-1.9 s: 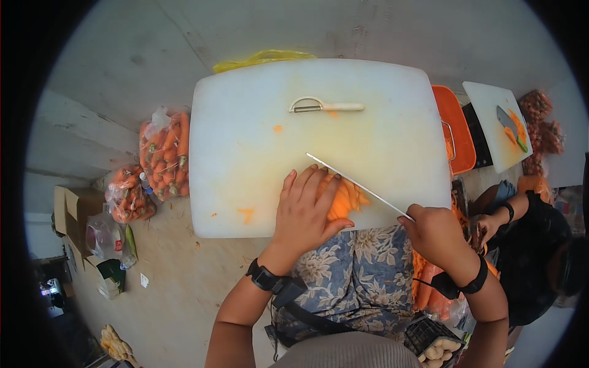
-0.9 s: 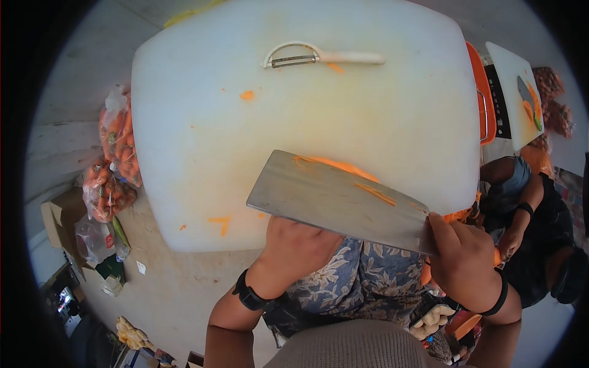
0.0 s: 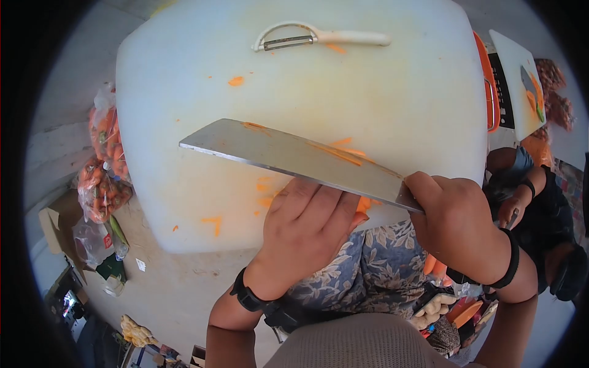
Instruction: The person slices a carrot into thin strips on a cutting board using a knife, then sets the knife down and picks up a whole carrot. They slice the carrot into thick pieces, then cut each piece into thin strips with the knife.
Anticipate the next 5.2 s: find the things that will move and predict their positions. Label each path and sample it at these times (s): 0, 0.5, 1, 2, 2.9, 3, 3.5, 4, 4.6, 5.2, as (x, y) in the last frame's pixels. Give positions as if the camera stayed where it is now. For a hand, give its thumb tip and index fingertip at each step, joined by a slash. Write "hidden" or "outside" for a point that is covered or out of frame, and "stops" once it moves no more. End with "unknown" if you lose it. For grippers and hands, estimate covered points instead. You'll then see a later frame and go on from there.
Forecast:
steel cleaver: (304, 161) (345, 193) (294, 176) (303, 177) (314, 169) (299, 160) (356, 177) (354, 184) (314, 143) (319, 175)
stack of carrot slices: (354, 201) hidden hidden hidden (353, 203) (355, 198) (355, 194) (347, 203) (348, 184) (351, 206)
left hand: (357, 216)/(353, 191) (340, 219)/(351, 198) (354, 216)/(350, 193) (348, 217)/(349, 195) (355, 211)/(350, 190) (360, 210)/(350, 184) (361, 210)/(347, 178) (357, 208)/(345, 181) (362, 210)/(345, 175) (354, 213)/(343, 186)
right hand: (417, 205)/(423, 202) (452, 238)/(451, 224) (409, 210)/(417, 204) (417, 218)/(424, 212) (419, 213)/(424, 207) (407, 202)/(410, 194) (447, 226)/(451, 221) (446, 227)/(455, 226) (418, 208)/(426, 201) (430, 216)/(434, 212)

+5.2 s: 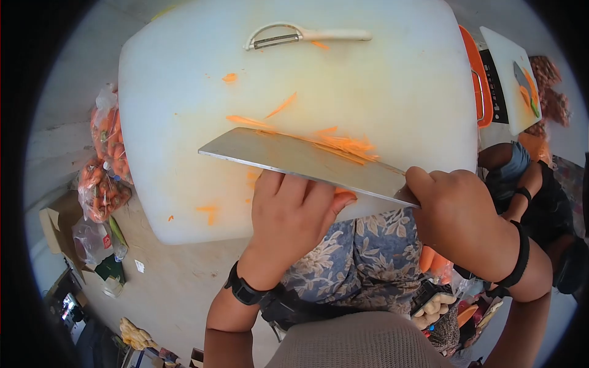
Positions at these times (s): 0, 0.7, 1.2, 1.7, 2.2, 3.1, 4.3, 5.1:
steel cleaver: (308, 163) (263, 132) (371, 100) (510, 119) (449, 158) (374, 165) (312, 124) (333, 124)
stack of carrot slices: (339, 191) (337, 178) (352, 178) (353, 179) (351, 175) (343, 176) (338, 166) (340, 171)
left hand: (343, 199)/(330, 171) (348, 193)/(335, 162) (352, 196)/(336, 161) (351, 196)/(336, 163) (347, 192)/(329, 159) (348, 202)/(335, 168) (350, 197)/(335, 160) (353, 198)/(338, 161)
right hand: (418, 201)/(422, 195) (360, 174)/(363, 162) (429, 155)/(434, 150) (504, 161)/(505, 161) (463, 199)/(460, 200) (434, 229)/(446, 227) (398, 186)/(411, 180) (406, 180)/(418, 176)

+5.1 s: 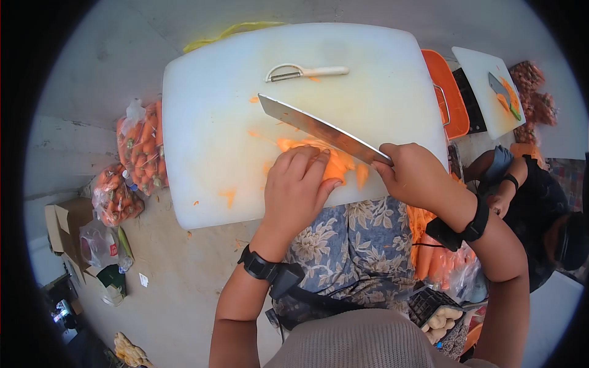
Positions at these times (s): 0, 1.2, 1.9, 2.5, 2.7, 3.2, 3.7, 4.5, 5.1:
steel cleaver: (324, 132) (330, 149) (298, 125) (326, 137) (324, 137) (316, 125) (342, 145) (330, 138) (324, 134)
right hand: (379, 168)/(390, 165) (385, 184)/(397, 181) (351, 154)/(363, 149) (381, 169)/(387, 163) (380, 169)/(387, 162) (369, 163)/(379, 157) (391, 182)/(401, 179) (380, 176)/(393, 174) (374, 176)/(385, 174)

